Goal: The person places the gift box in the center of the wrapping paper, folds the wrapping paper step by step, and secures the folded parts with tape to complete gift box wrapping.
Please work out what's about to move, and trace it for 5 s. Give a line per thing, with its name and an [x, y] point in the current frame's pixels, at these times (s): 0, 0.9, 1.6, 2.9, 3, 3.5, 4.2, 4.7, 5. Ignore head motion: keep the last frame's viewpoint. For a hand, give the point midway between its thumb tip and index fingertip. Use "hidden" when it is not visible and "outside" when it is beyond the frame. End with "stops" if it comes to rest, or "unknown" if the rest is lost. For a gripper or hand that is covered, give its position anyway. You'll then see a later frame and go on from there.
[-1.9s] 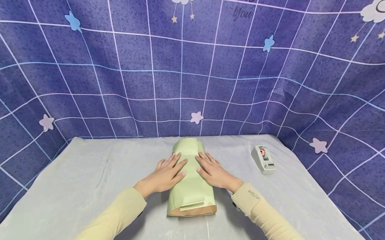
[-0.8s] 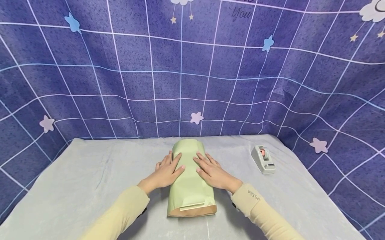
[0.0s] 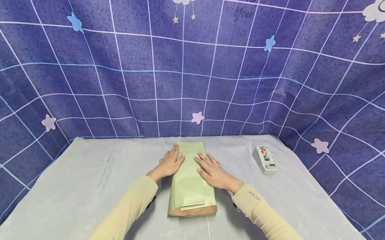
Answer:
left hand: [177, 149] [173, 169] [173, 185] [170, 195] [169, 195] [169, 195] [172, 181] [171, 175] [172, 170]

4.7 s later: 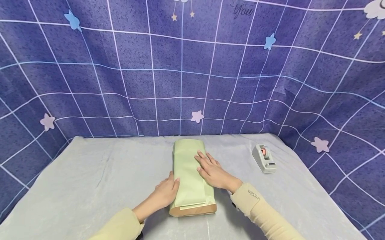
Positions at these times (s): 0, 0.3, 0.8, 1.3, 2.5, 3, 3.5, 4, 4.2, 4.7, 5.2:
left hand: [171, 175] [171, 169] [179, 164] stops
right hand: [192, 162] [193, 162] [194, 160] [196, 158] [241, 150] [267, 155] [269, 157] [268, 157] [269, 158] stops

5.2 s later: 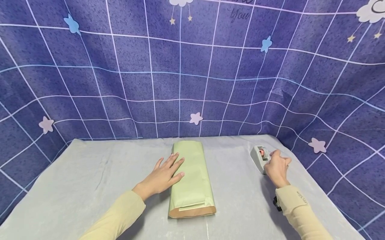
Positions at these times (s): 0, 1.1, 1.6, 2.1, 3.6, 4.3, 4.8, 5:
right hand: [268, 160] [269, 159] [270, 158] [269, 158] [271, 167] [267, 169] stops

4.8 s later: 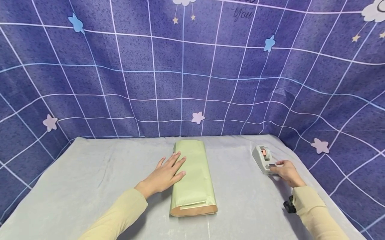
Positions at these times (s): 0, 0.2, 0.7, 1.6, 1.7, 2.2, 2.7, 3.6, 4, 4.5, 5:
small strip of clear tape: [270, 168] [270, 168] [269, 168] [272, 169] [271, 168] [275, 169] [255, 161] [205, 165] [202, 166] stops
right hand: [269, 168] [268, 168] [269, 168] [269, 168] [269, 169] [271, 168] [251, 156] [207, 158] [203, 160] [201, 159] [199, 160]

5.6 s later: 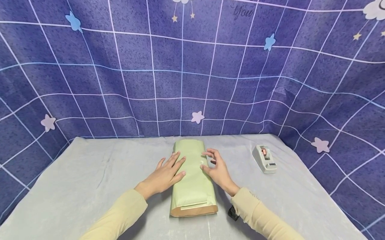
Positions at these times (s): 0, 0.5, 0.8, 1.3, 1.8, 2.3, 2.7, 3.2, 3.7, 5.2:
right hand: [200, 158] [202, 156] [202, 155] [201, 158] [197, 174] [197, 177] [196, 176] [196, 176] [196, 176] [200, 175]

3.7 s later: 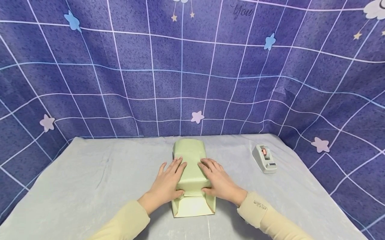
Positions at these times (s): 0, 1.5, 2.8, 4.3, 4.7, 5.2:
right hand: [195, 176] [200, 175] [209, 199] [205, 173] [202, 174] [199, 173]

